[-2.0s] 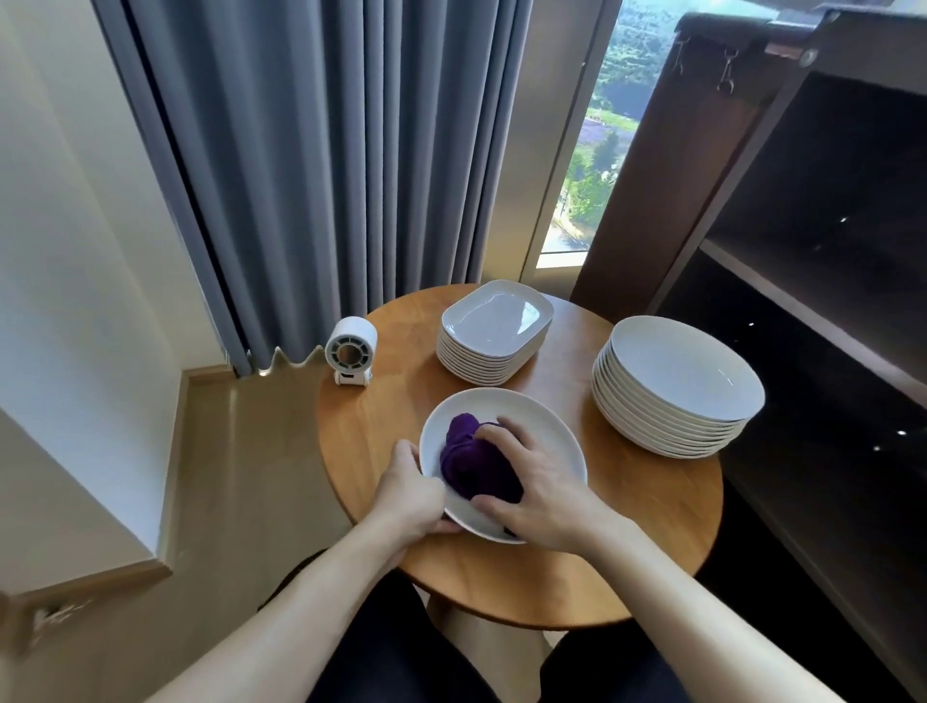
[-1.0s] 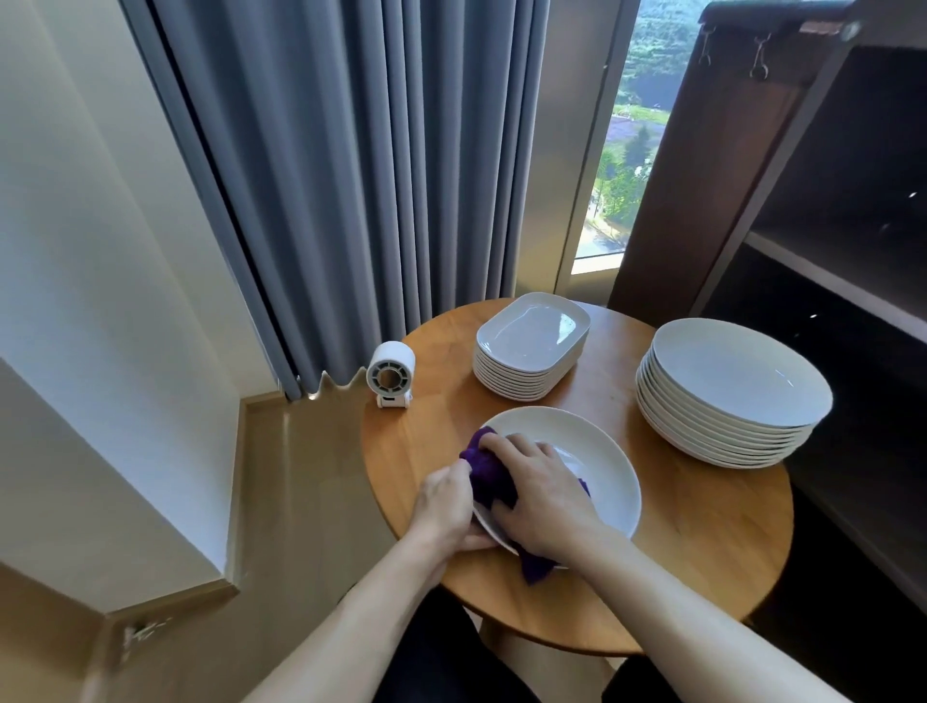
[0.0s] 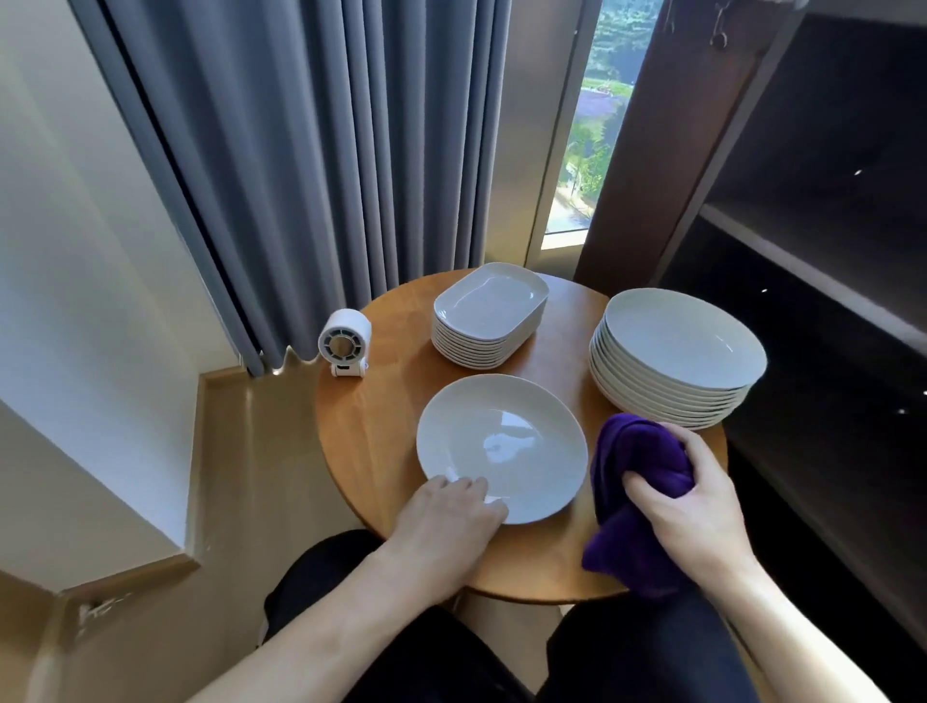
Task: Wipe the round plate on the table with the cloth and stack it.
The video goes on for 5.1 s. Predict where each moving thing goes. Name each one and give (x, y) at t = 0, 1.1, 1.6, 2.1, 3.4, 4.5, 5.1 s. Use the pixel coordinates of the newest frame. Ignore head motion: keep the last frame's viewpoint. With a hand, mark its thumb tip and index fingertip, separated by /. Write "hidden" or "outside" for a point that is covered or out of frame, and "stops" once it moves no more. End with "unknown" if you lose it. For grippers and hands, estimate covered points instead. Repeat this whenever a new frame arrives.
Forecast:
purple cloth: (637, 500) (499, 461) (484, 437) (462, 417) (531, 457) (592, 505) (636, 495)
round white plate: (501, 448) (510, 441) (508, 457) (509, 467) (496, 461) (496, 464) (495, 455)
left hand: (467, 507)/(488, 504) (435, 404)/(480, 418) (418, 377)/(478, 395) (497, 463)/(495, 436) (466, 454)/(463, 446) (456, 454)/(462, 441) (458, 451)/(443, 431)
right hand: (623, 482)/(644, 431) (513, 512)/(491, 439) (452, 409)/(441, 369) (442, 401)/(427, 371) (523, 425)/(523, 381) (587, 475)/(606, 441) (616, 510)/(647, 438)

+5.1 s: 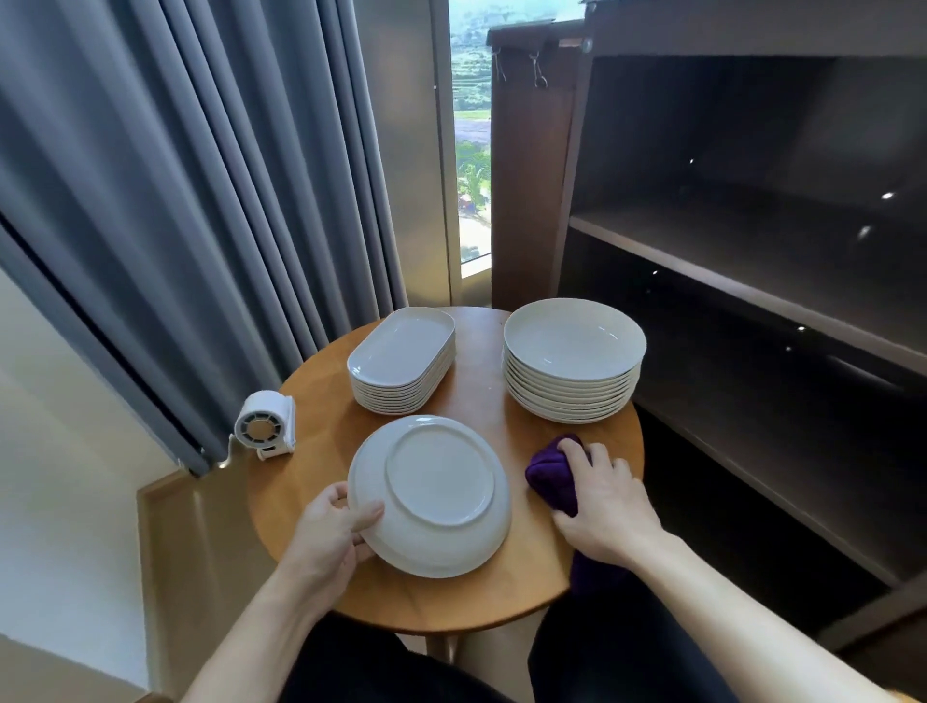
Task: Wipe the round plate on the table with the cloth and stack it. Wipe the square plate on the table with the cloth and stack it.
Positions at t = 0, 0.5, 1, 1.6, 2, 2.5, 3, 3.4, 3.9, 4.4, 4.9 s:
purple cloth: (565, 493) (562, 504) (557, 513) (564, 513) (559, 515) (542, 495) (541, 495) (548, 505) (496, 483) (488, 544) (569, 490)
round white plate: (429, 494) (452, 396) (576, 318) (581, 334) stops
white rounded rectangular plate: (401, 346) (401, 346) (401, 346) (401, 346) (401, 346) (401, 346) (401, 347) (386, 365) (380, 399) (369, 417) (404, 459)
stack of white rectangular plates: (401, 373) (401, 373) (401, 373) (401, 373) (401, 373) (401, 373) (405, 371) (392, 388) (385, 422) (377, 440) (412, 481)
left hand: (386, 502)/(373, 486) (445, 439)/(451, 405) (547, 374)/(578, 353) (560, 377)/(590, 362) (572, 399)/(589, 366) (377, 363)/(338, 360) (378, 386)/(370, 381) (393, 406)/(375, 403) (370, 452)/(356, 451) (343, 468)/(332, 457) (342, 508)/(359, 490)
right hand: (550, 512)/(562, 438) (563, 525)/(548, 449) (578, 543)/(542, 457) (572, 542)/(541, 459) (570, 536)/(541, 448) (553, 521)/(536, 447) (543, 521)/(534, 447) (552, 521)/(537, 453) (480, 479)/(460, 435) (501, 577)/(452, 524) (567, 510)/(535, 454)

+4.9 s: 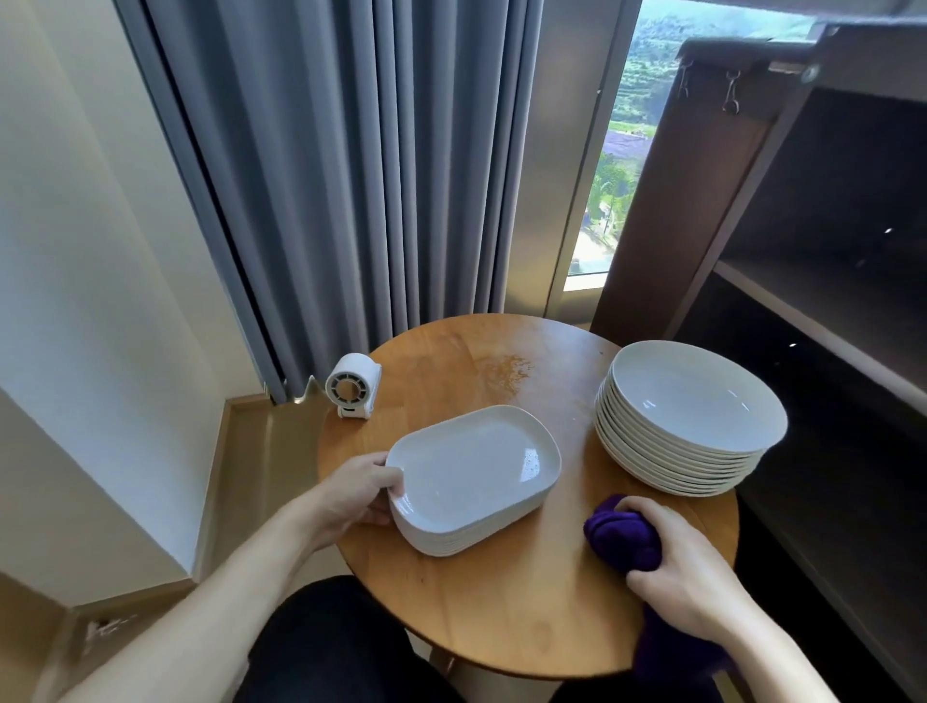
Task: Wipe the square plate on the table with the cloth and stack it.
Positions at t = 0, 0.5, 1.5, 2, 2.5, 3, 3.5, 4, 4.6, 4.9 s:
purple cloth: (640, 565) (633, 564) (538, 477) (459, 485) (571, 508) (477, 476) (606, 540) (636, 567) (639, 554) (645, 532)
white rounded rectangular plate: (474, 467) (500, 478) (492, 477) (492, 477) (492, 477) (492, 477) (492, 477) (506, 479) (492, 453) (475, 484)
stack of white rectangular plates: (474, 491) (499, 502) stops
left hand: (401, 494)/(421, 481) (423, 475)/(439, 484) (469, 538)/(441, 424) (465, 545)/(448, 426) (466, 538)/(447, 428) (469, 538)/(457, 433) (468, 533)/(440, 419) (453, 519)/(480, 496) (433, 423)/(455, 429) (419, 430)/(446, 448)
right hand: (632, 586)/(612, 511) (612, 563)/(614, 504) (526, 479)/(521, 432) (437, 496)/(422, 452) (559, 515)/(548, 474) (425, 480)/(429, 442) (601, 553)/(591, 487) (624, 559)/(623, 503) (628, 544)/(634, 487) (632, 521)/(644, 467)

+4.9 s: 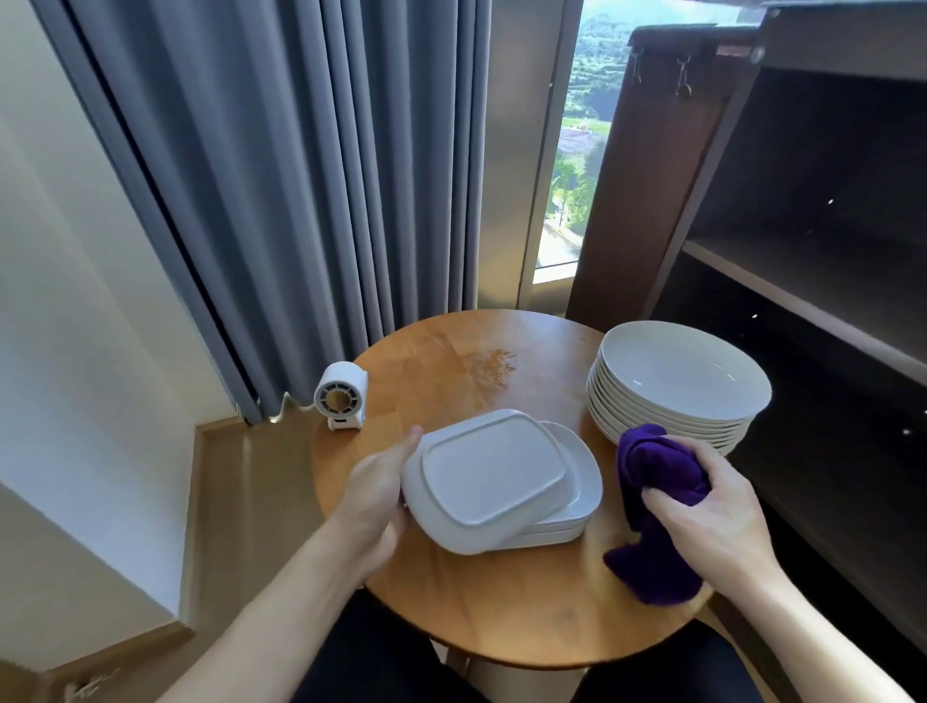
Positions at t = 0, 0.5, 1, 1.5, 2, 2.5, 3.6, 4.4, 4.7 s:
purple cloth: (659, 507) (455, 456) (567, 466) (416, 503) (469, 518) (662, 562) (636, 547) (671, 529) (653, 504)
white rounded rectangular plate: (488, 480) (479, 491) (478, 466) (482, 471) (482, 492) (471, 479) (468, 377) (454, 388) (454, 388)
left hand: (423, 432)/(452, 447) (421, 501)/(443, 468) (422, 484)/(431, 437) (405, 434)/(424, 458) (429, 470)/(443, 469) (415, 478)/(425, 456) (422, 409)/(447, 404) (494, 549)/(460, 430) (495, 557)/(463, 446)
right hand: (643, 498)/(651, 443) (433, 455)/(428, 407) (558, 453)/(572, 418) (403, 526)/(409, 460) (468, 542)/(459, 476) (646, 543)/(647, 494) (624, 555)/(625, 491) (664, 498)/(666, 456) (642, 479)/(645, 433)

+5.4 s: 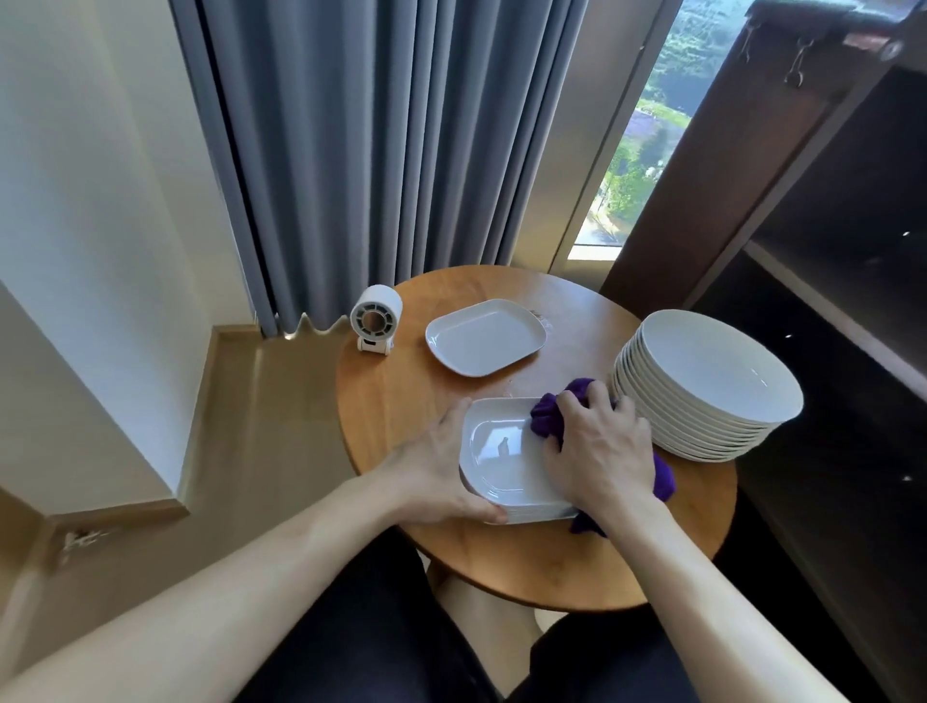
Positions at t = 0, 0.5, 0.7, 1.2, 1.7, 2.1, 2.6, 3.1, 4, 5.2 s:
purple cloth: (587, 438) (509, 464) (591, 470) (552, 452) (608, 367) (567, 440) (507, 420) (606, 417) (695, 488) (574, 441)
left hand: (508, 521)/(491, 404) (510, 515)/(477, 399) (513, 518)/(489, 400) (508, 508)/(486, 395) (517, 523)/(497, 401) (513, 520)/(488, 400) (515, 520)/(488, 405) (512, 520)/(486, 404) (518, 515)/(514, 452) (534, 430)/(531, 423)
right hand: (553, 427)/(568, 409) (491, 488)/(493, 465) (570, 483)/(577, 464) (487, 450)/(503, 425) (639, 350)/(646, 328) (582, 447)/(607, 423) (483, 457)/(502, 395) (586, 432)/(607, 400) (682, 481)/(700, 449) (611, 483)/(639, 468)

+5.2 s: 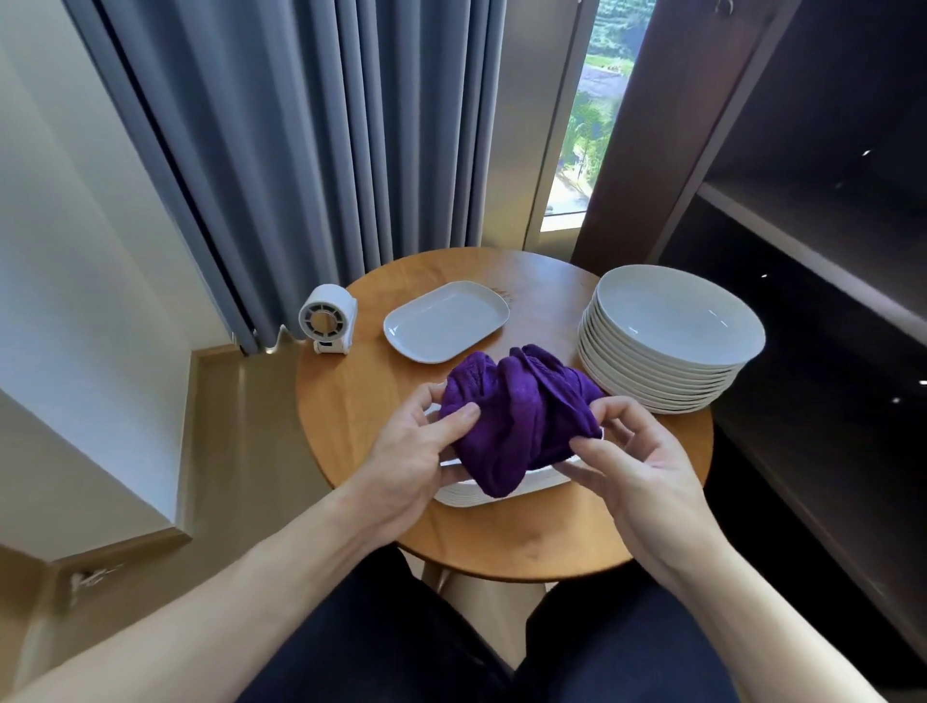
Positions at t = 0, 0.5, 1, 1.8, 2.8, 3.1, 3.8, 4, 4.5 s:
purple cloth: (519, 413) (538, 450) (623, 399) (533, 482) (663, 446) (659, 446) (656, 453) (648, 450) (641, 445)
white rounded rectangular plate: (514, 449) (514, 449) (514, 449) (514, 449) (514, 449) (516, 426) (480, 371) (461, 324) (454, 312)
left hand: (478, 407)/(476, 401) (515, 444)/(484, 403) (453, 381)/(483, 382) (486, 414)/(481, 380) (492, 493)/(462, 394) (494, 505)/(467, 389) (468, 421)/(417, 347) (475, 363)/(410, 308) (464, 348)/(409, 304)
right hand: (559, 450)/(583, 430) (539, 462)/(582, 431) (723, 397)/(699, 345) (619, 513)/(592, 442) (653, 460)/(665, 402) (647, 449)/(671, 421) (641, 452)/(669, 424) (634, 453)/(661, 422) (627, 452)/(655, 421)

